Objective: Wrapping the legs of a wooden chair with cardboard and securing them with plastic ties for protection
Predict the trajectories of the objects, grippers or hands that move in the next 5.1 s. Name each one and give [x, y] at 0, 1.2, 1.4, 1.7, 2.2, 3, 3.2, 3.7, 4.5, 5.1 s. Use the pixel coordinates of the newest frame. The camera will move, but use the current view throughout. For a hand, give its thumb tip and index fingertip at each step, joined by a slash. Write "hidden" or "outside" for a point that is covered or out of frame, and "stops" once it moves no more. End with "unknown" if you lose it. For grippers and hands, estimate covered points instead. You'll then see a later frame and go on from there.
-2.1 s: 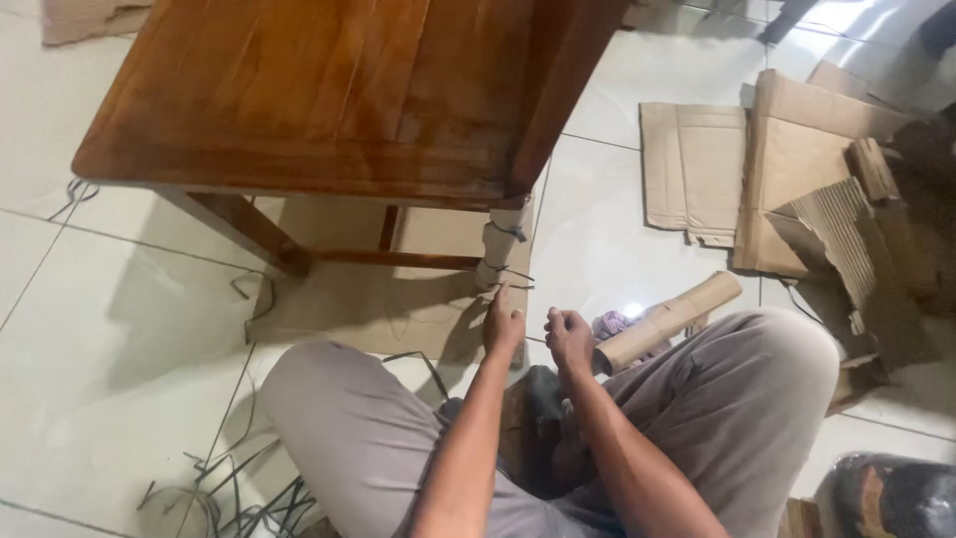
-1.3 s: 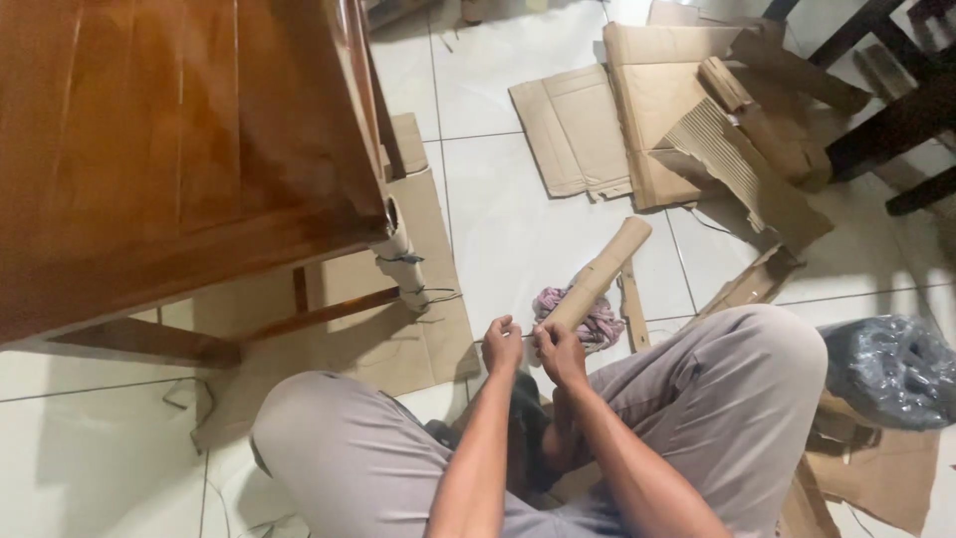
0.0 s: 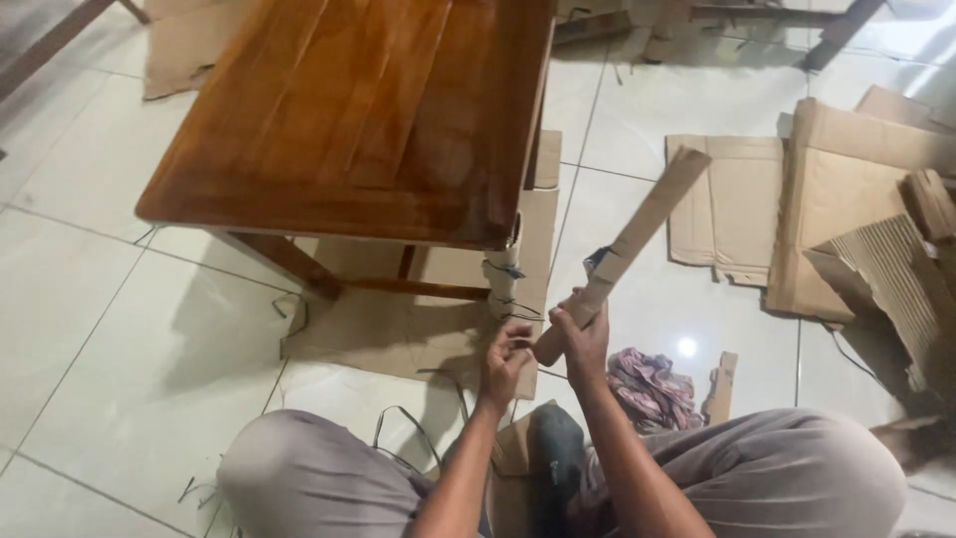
varnished wooden chair: [381, 108] [382, 114] [382, 105] [370, 125] [354, 166] [370, 166] stops
long folded cardboard strip: [621, 254] [614, 183] [627, 141] [627, 148] [634, 193] [501, 326] [473, 333] [479, 361] [453, 323] [458, 320]
left hand: [532, 352]/[533, 328] [273, 235]/[237, 219] [289, 229]/[252, 224] [297, 294]/[273, 272] [341, 344]/[282, 341] [476, 365]/[475, 355] [471, 366]/[470, 359] [464, 364]/[469, 360] [440, 319]/[441, 311] [455, 328]/[460, 302]
right hand: [548, 313]/[576, 291] [484, 241]/[513, 211] [501, 224]/[526, 197] [524, 219]/[533, 204] [552, 245]/[574, 236] [471, 370]/[482, 366] [471, 382]/[489, 376] [488, 355]/[489, 354] [456, 330]/[477, 330] [466, 331]/[483, 334]

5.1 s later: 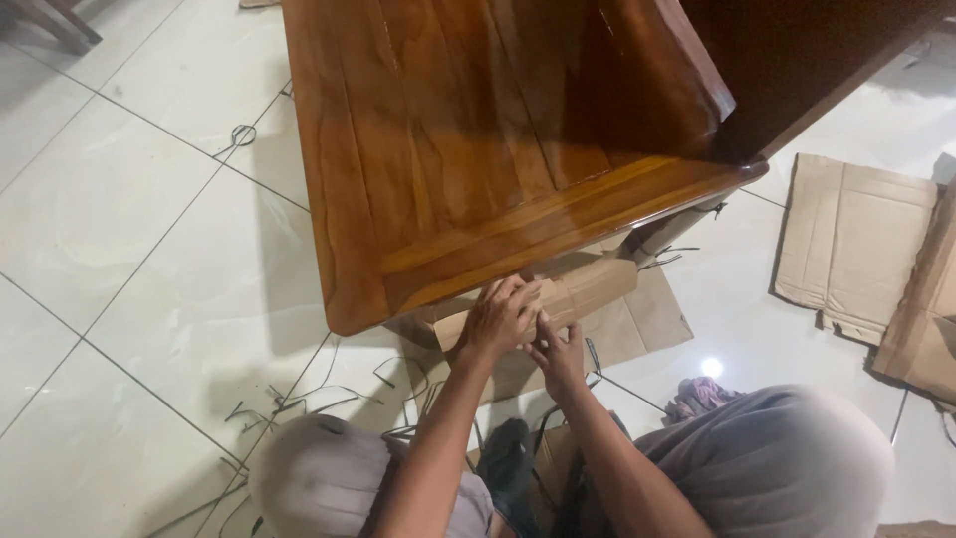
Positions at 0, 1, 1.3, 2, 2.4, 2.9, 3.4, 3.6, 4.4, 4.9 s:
left hand: [532, 310]/[542, 284] [526, 297]/[529, 281] [514, 295]/[500, 285] [525, 323]/[521, 281] [517, 316]/[510, 280] [521, 315]/[508, 290] [523, 308]/[506, 293] [506, 312]/[502, 298] [519, 312]/[507, 290] [522, 306]/[508, 295]
right hand: [542, 314]/[555, 320] [540, 311]/[559, 318] [542, 312]/[561, 325] [578, 266]/[590, 284] [585, 257]/[618, 275] [594, 254]/[599, 272] [593, 257]/[578, 290] [589, 260]/[578, 295] [542, 299]/[548, 291] [545, 298]/[552, 287]

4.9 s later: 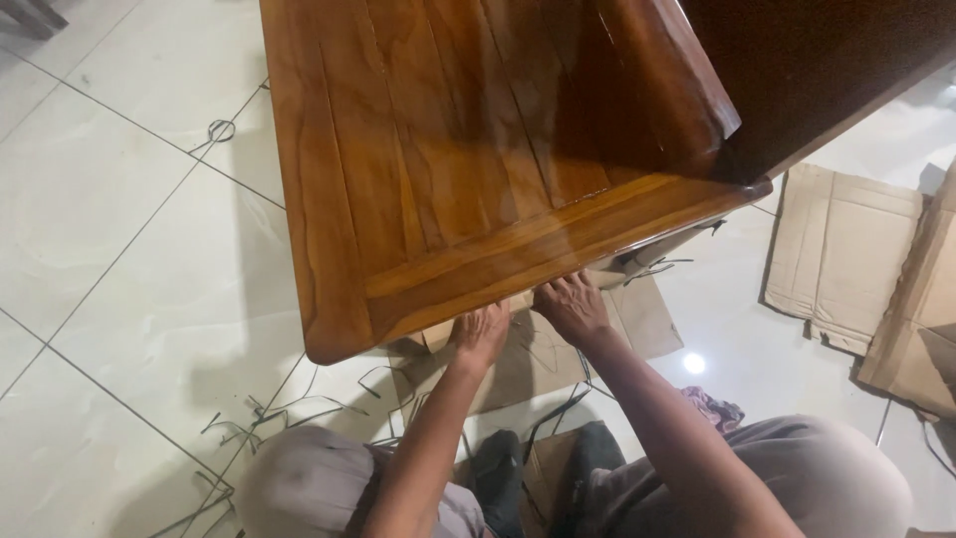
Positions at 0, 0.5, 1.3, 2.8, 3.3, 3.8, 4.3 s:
long folded cardboard strip: [520, 302] [520, 309] [508, 307] [501, 308] [506, 310] [527, 300] [530, 302]
left hand: [511, 313]/[496, 302] [512, 310]/[495, 299] [490, 322]/[470, 312] [500, 319]/[475, 318] [488, 330]/[476, 312] [512, 316]/[480, 312] [517, 308]/[480, 312]
right hand: [534, 305]/[542, 293] [547, 290]/[551, 297] [545, 289]/[547, 293] [527, 306]/[516, 287] [532, 309]/[535, 299] [590, 286]/[590, 288] [588, 281]/[588, 282]

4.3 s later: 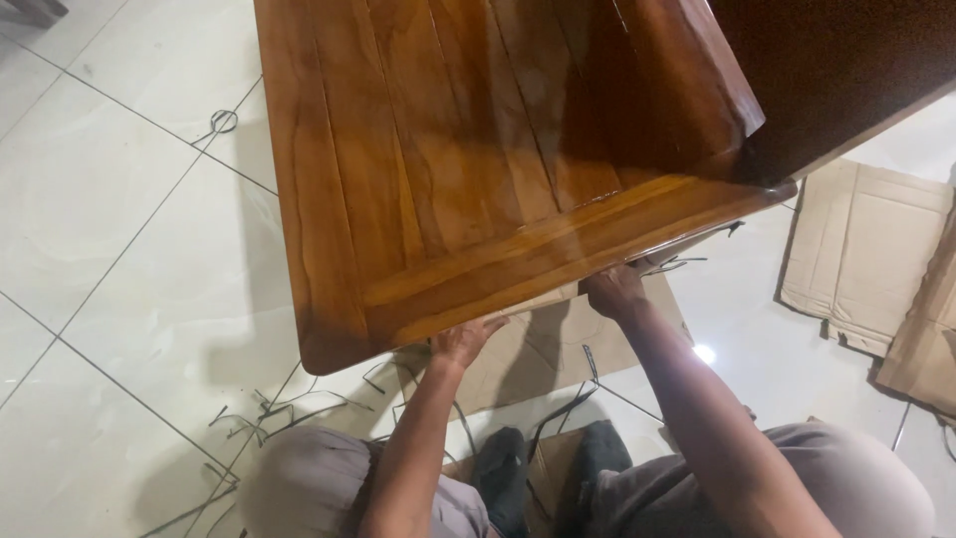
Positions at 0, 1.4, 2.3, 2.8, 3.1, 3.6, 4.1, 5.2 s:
long folded cardboard strip: [535, 303] [501, 327] [489, 365] [489, 365] [489, 365] [489, 365] [489, 365] [505, 313]
black plastic tie: hidden [436, 450] [436, 450] [422, 428] [429, 439] [461, 410] [507, 416] [571, 395]
left hand: [521, 307]/[484, 310] [459, 320]/[455, 318] [399, 437]/[388, 423] [391, 427]/[388, 414] [408, 405]/[402, 397] [473, 414]/[461, 401] [491, 380]/[485, 376] [567, 300]/[577, 282]
right hand: [595, 280]/[594, 280] [547, 359]/[549, 313] [500, 441]/[493, 411] [502, 448]/[496, 429] [475, 446]/[472, 436] [468, 429]/[470, 421] [525, 439]/[528, 444] [597, 365]/[597, 377]

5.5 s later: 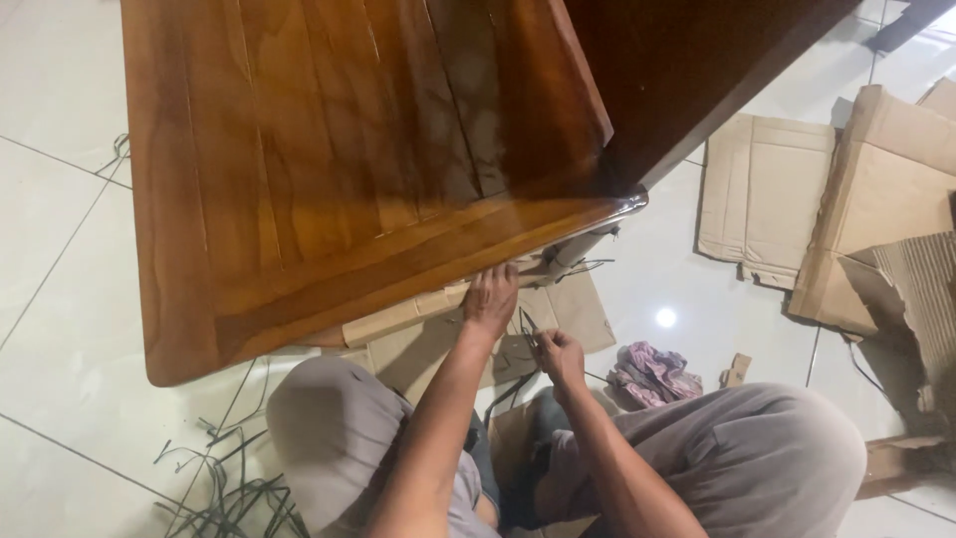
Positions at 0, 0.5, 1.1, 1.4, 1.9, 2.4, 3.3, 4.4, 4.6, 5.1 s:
long folded cardboard strip: [442, 302] [436, 313] [431, 319] [429, 323] [427, 331] [441, 302] stops
black plastic tie: [529, 371] [526, 358] [533, 361] [533, 366] [531, 374] [523, 294] [530, 284] stops
left hand: [506, 277]/[507, 269] [505, 288]/[500, 290] [515, 301]/[511, 297] [527, 288]/[523, 290] [531, 275]/[520, 286] [523, 276]/[521, 273] [530, 286]/[529, 283] stops
right hand: [536, 333]/[536, 343] [522, 294]/[521, 295] [525, 277]/[522, 286] [523, 281]/[520, 292] [517, 291]/[518, 301] [524, 298]/[524, 305] [534, 295]/[531, 292] [527, 289]/[525, 293] [527, 291]/[528, 297] [534, 284]/[535, 289]

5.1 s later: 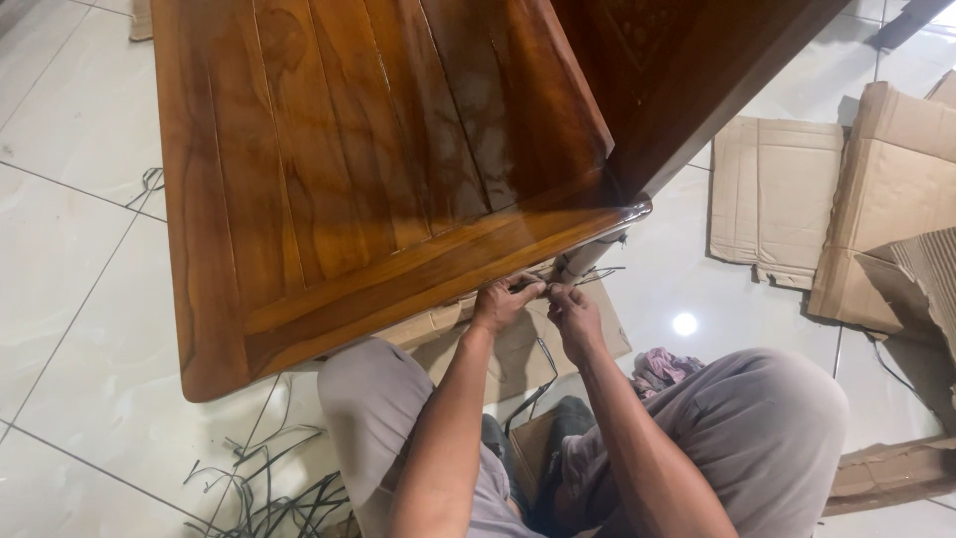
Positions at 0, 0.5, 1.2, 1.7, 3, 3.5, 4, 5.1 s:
left hand: [543, 287]/[543, 283] [544, 282]/[522, 303] [526, 283]/[529, 285] [521, 274]/[526, 277] [535, 286]/[538, 288] [539, 297]/[545, 289] [537, 299]/[539, 295] [534, 296]/[535, 292]

